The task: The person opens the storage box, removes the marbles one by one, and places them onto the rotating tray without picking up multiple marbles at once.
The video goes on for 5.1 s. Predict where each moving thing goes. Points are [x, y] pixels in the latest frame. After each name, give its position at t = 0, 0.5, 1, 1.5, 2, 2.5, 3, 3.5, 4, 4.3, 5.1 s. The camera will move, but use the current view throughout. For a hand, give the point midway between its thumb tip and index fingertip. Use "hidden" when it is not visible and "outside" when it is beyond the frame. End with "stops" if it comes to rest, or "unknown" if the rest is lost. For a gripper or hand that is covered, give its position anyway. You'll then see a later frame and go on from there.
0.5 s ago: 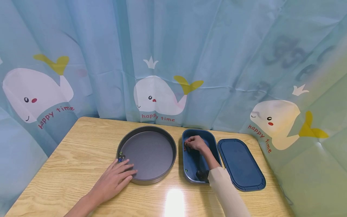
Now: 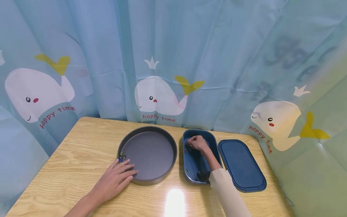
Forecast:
dark glass marble: [188, 143] [188, 141] [176, 140] [163, 147] [158, 150] [154, 152] [154, 153] [153, 153] [153, 153] [153, 153] [145, 156]
right hand: [188, 143] [189, 140] [176, 140] [163, 146] [158, 150] [154, 152] [154, 152] [154, 153] [154, 154] [153, 154] [154, 147]

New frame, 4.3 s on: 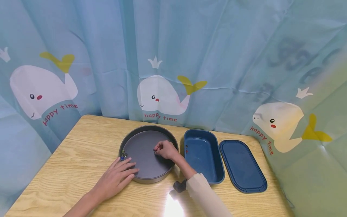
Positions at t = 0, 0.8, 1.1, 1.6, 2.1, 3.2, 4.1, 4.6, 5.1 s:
dark glass marble: [156, 152] [148, 154] [148, 154] [148, 154] hidden hidden hidden hidden hidden
right hand: [155, 153] [155, 146] [162, 141] [181, 134] [187, 139] [188, 144] stops

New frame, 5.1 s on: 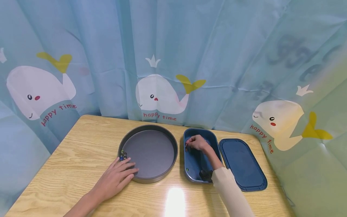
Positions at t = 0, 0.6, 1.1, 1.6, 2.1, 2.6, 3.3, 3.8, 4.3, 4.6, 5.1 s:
red glass marble: [187, 144] [189, 136] [179, 134] [169, 138] [159, 141] [155, 146] [153, 148] [154, 148] [153, 148] [143, 151] [143, 151]
right hand: [188, 145] [188, 136] [178, 135] [167, 138] [158, 142] [155, 146] [153, 149] [153, 149] [153, 148] [153, 147] [158, 140]

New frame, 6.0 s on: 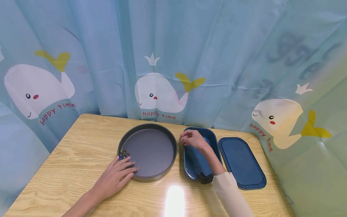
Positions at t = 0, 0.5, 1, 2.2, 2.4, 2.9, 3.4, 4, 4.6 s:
red glass marble: [186, 148] [186, 148] [186, 148] [186, 149] [186, 148] [189, 144] [185, 137] [167, 138] [157, 143]
right hand: [181, 138] [187, 140] [187, 145] [187, 148] [187, 148] [190, 144] [184, 137] [166, 138] [157, 143]

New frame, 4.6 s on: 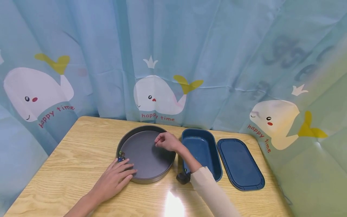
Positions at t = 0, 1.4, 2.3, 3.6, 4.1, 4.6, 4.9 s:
red glass marble: [156, 145] [153, 151] [153, 151] [123, 152] stops
right hand: [156, 145] [153, 151] [153, 152] [170, 145] [181, 155] [186, 166] [186, 170]

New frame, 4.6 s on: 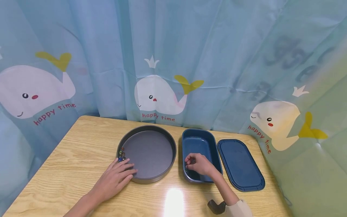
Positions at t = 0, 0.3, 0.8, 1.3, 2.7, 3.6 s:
yellow-green glass marble: [187, 169] [187, 169] [187, 169] [187, 169] [177, 150] [163, 148]
right hand: [186, 166] [186, 170] [188, 171] [188, 170] [176, 151] [162, 148]

